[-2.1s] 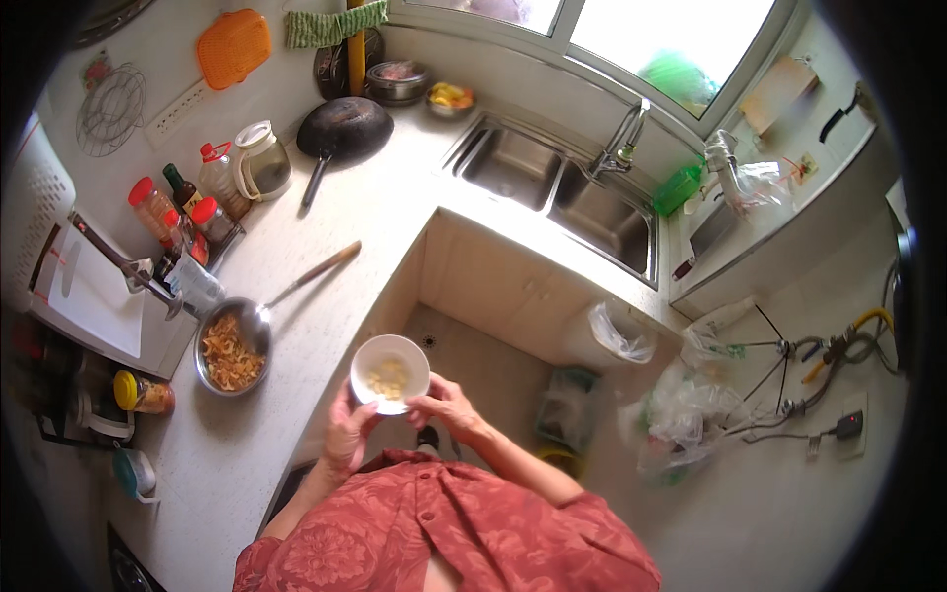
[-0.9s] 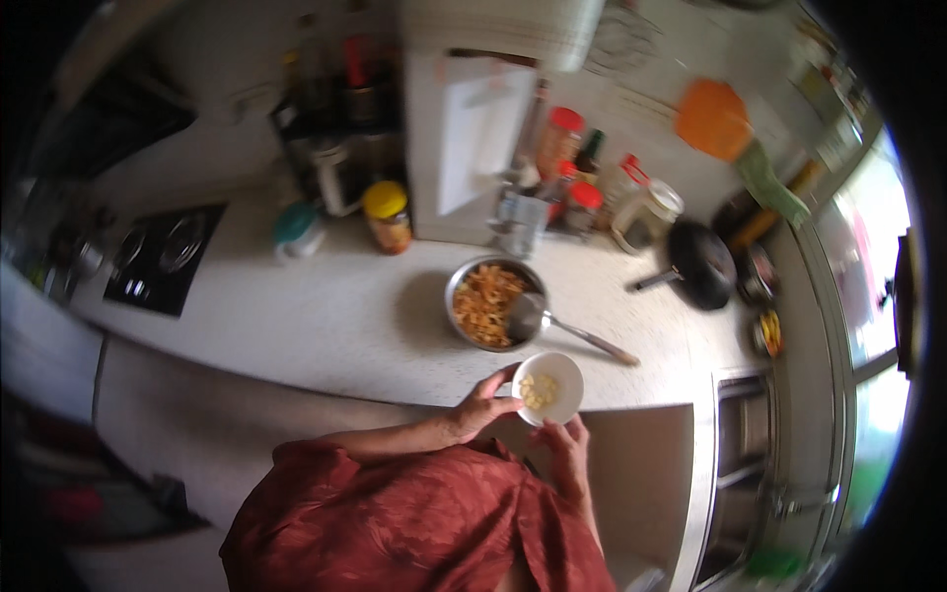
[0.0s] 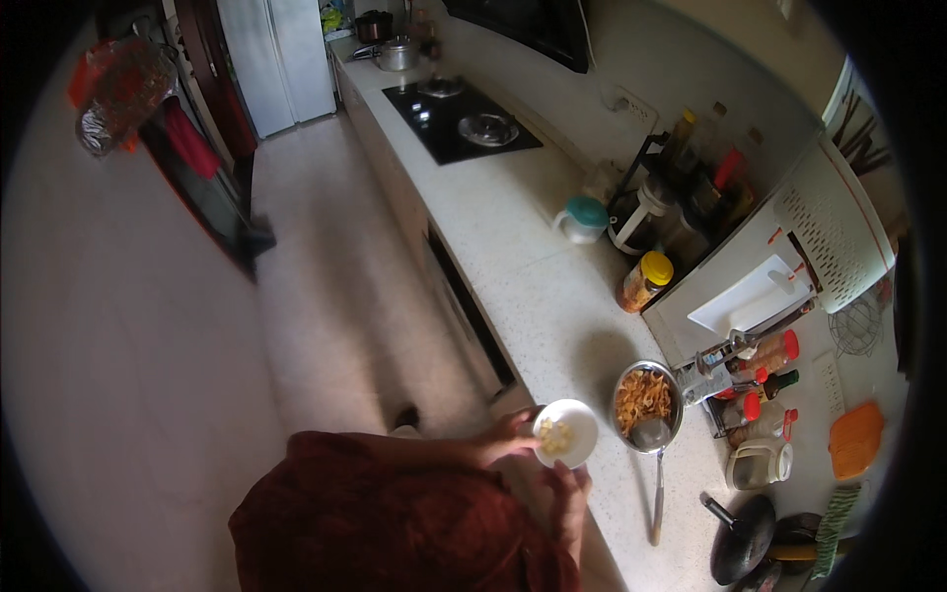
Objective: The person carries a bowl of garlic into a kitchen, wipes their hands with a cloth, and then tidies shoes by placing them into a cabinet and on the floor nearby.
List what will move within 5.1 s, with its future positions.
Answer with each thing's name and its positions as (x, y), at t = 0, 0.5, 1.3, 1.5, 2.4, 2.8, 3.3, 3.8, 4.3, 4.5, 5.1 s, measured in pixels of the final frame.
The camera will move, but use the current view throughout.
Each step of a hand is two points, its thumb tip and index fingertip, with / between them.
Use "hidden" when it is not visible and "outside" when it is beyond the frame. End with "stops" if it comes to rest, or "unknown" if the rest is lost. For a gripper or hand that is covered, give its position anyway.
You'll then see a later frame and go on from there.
white bowl of garlic: (564, 434) (442, 295) (340, 143) (325, 122) (299, 81) (296, 67) (304, 57) (311, 53) (313, 53) (315, 55) (322, 65)
purple and white striped cloth: hidden hidden (357, 53) (357, 53) (357, 53) (357, 53) (357, 53) (360, 52) (366, 69) (369, 78) (377, 109)
left hand: (542, 443)/(548, 411) (415, 317)/(425, 284) (326, 155)/(332, 154) (314, 133)/(316, 134) (291, 90)/(294, 92) (290, 74)/(292, 76) (296, 63)/(301, 65) (303, 57)/(307, 60) (305, 56)/(313, 60) (307, 59)/(316, 61) (315, 67)/(329, 70)
right hand: (562, 465)/(558, 451) (442, 330)/(449, 322) (358, 157)/(359, 161) (342, 131)/(342, 136) (323, 88)/(325, 91) (328, 69)/(329, 71) (341, 63)/(341, 66) (351, 60)/(359, 53) (361, 71)/(368, 68) (367, 79)/(373, 76) (378, 104)/(380, 112)

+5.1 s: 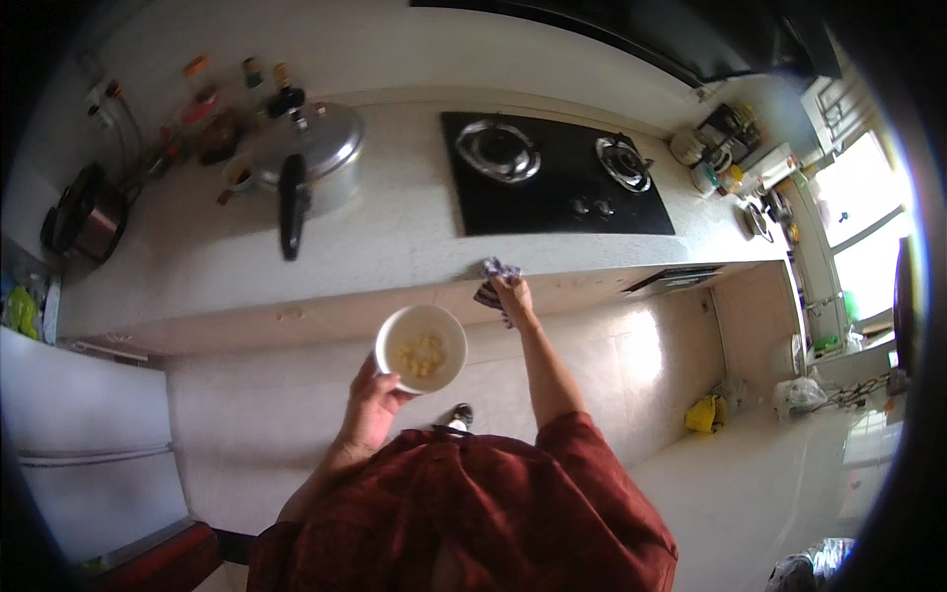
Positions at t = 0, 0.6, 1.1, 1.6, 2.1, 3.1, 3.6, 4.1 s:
white bowl of garlic: (420, 349) (615, 305) (661, 258) (723, 266) (739, 252) (743, 219) (744, 211) (744, 211)
purple and white striped cloth: (497, 284) (595, 308) (630, 326) (694, 322) (718, 302) (758, 259) (755, 257) (742, 246)
left hand: (394, 377)/(394, 341) (569, 323)/(563, 303) (626, 269)/(623, 259) (700, 271)/(693, 267) (721, 255)/(717, 250) (730, 224)/(721, 220) (734, 220)/(718, 215) (734, 250)/(733, 252)
right hand: (494, 277)/(499, 283) (610, 296)/(596, 296) (642, 318)/(631, 319) (700, 316)/(691, 318) (727, 302)/(718, 299) (759, 255)/(756, 258) (754, 251)/(752, 256) (750, 253)/(742, 252)

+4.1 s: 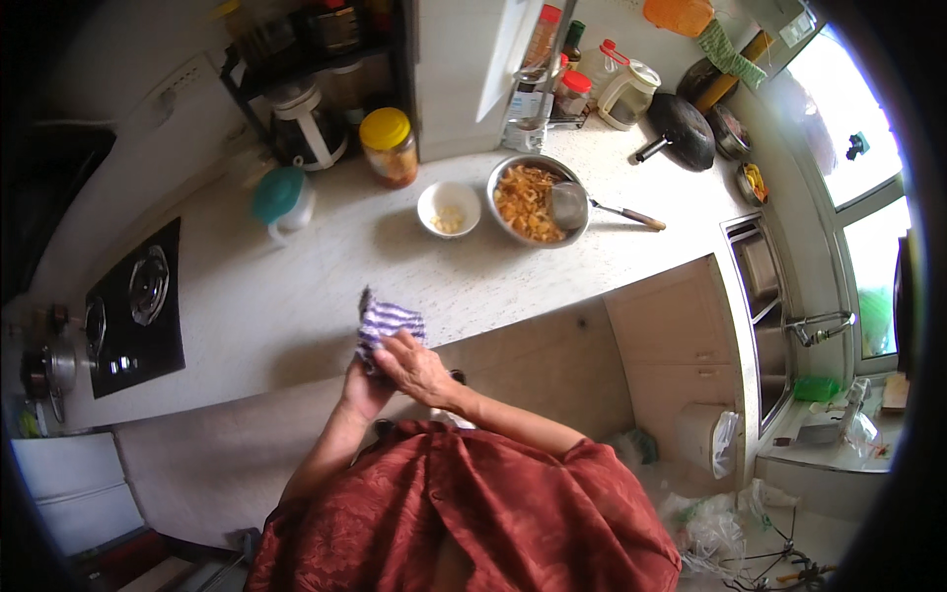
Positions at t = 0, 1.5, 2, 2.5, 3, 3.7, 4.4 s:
purple and white striped cloth: (388, 329) (206, 473) (183, 506) (162, 554) (137, 531) (113, 529) (110, 566)
left hand: (365, 342)/(390, 337) (194, 464)/(197, 447) (183, 500)/(184, 485) (164, 556)/(156, 543) (130, 534)/(126, 517) (113, 520)/(114, 525) (100, 560)/(102, 566)
right hand: (381, 359)/(384, 346) (197, 470)/(202, 470) (173, 523)/(167, 510) (168, 563)/(157, 559) (144, 533)/(135, 534) (105, 535)/(112, 535) (108, 561)/(114, 566)

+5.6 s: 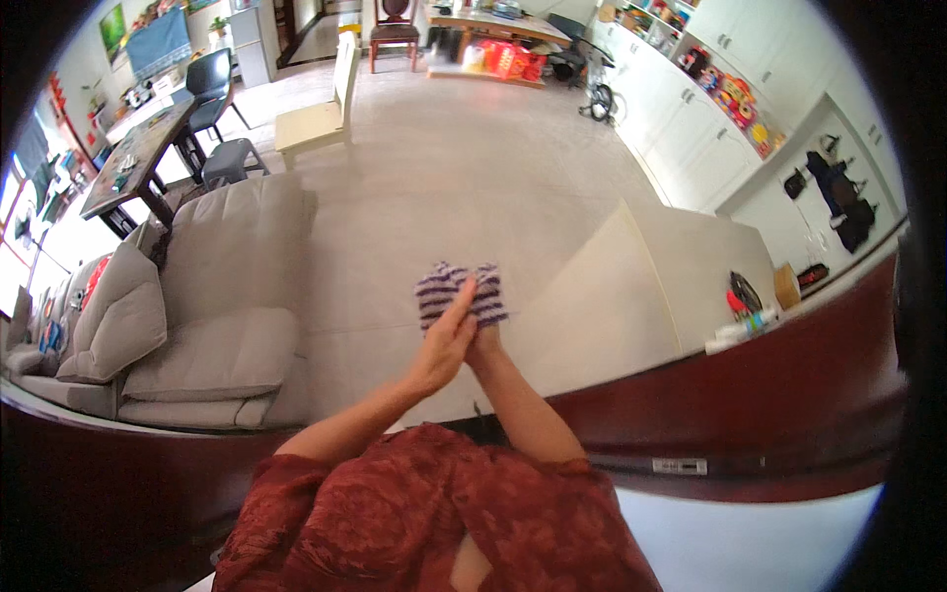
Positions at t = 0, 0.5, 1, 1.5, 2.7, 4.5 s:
purple and white striped cloth: (460, 297) (458, 222) (501, 212) (556, 203) (573, 168) (628, 183)
left hand: (469, 319)/(470, 285) (470, 217)/(477, 195) (498, 217)/(516, 195) (511, 199)/(541, 184) (584, 158)/(587, 171) (642, 187)/(625, 191)
right hand: (484, 286)/(453, 281) (479, 217)/(459, 207) (515, 211)/(501, 201) (566, 215)/(559, 206) (594, 186)/(598, 192) (628, 184)/(636, 193)

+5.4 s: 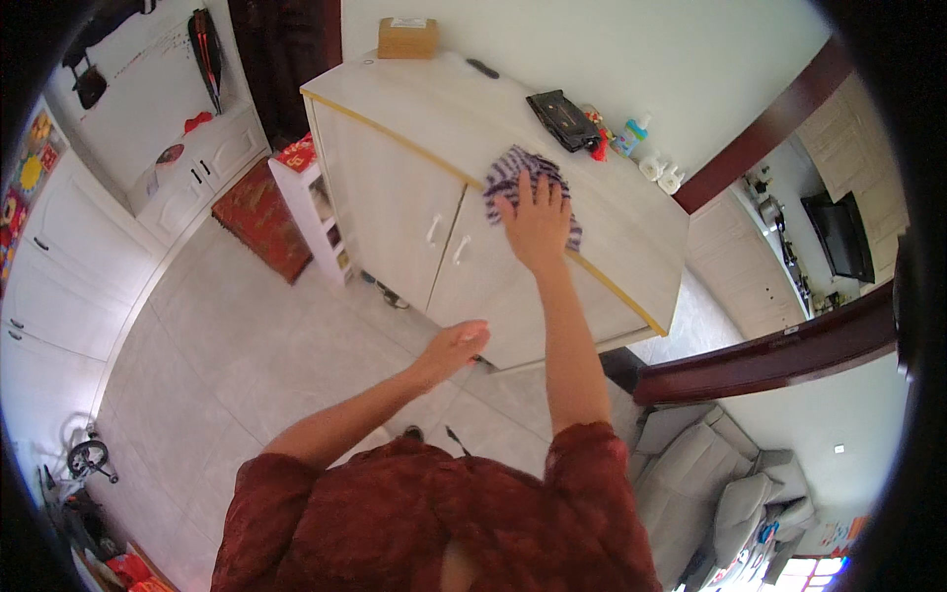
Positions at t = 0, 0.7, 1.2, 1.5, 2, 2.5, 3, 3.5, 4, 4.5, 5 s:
white shoe: hidden hidden hidden hidden (433, 311) (430, 325) (396, 361) (396, 358) (391, 368) (393, 366) (395, 359)
left hand: (485, 329)/(485, 320) (464, 307)/(474, 302) (400, 349)/(403, 352) (385, 373)/(390, 376) (393, 352)/(395, 352) (393, 359)/(394, 358) stops
right hand: (503, 199)/(527, 171) (507, 219)/(533, 199) (407, 342)/(408, 341) (393, 368)/(393, 368) (435, 347)/(442, 332) (430, 345)/(433, 343) (408, 364)/(407, 359) (401, 362)/(404, 354) (394, 369)/(397, 363) (398, 365)/(400, 363) (404, 352)/(406, 355)

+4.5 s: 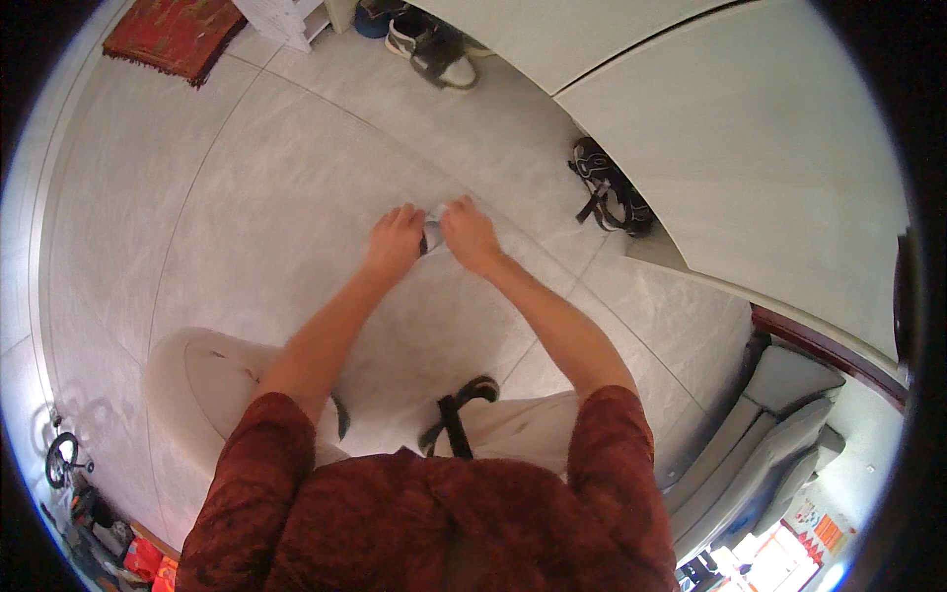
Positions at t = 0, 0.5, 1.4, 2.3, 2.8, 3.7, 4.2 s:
white shoe: (435, 231) (442, 214) (403, 186) (360, 161) (367, 165) (393, 211) (388, 210)
brown and cream sneaker: (434, 52) (434, 52) (415, 45) (434, 149) (408, 171) (429, 260) (426, 279)
left hand: (416, 231)/(420, 221) (419, 222)/(419, 213) (409, 247)/(408, 237) (368, 216)/(374, 208) (371, 230)/(379, 215) (432, 283)/(416, 247) (413, 255)/(407, 239)
right hand: (446, 225)/(449, 220) (459, 194)/(463, 200) (420, 77)/(421, 29) (478, 181)/(470, 172) (442, 204)/(436, 200) (472, 233)/(472, 225) (502, 247)/(503, 244)

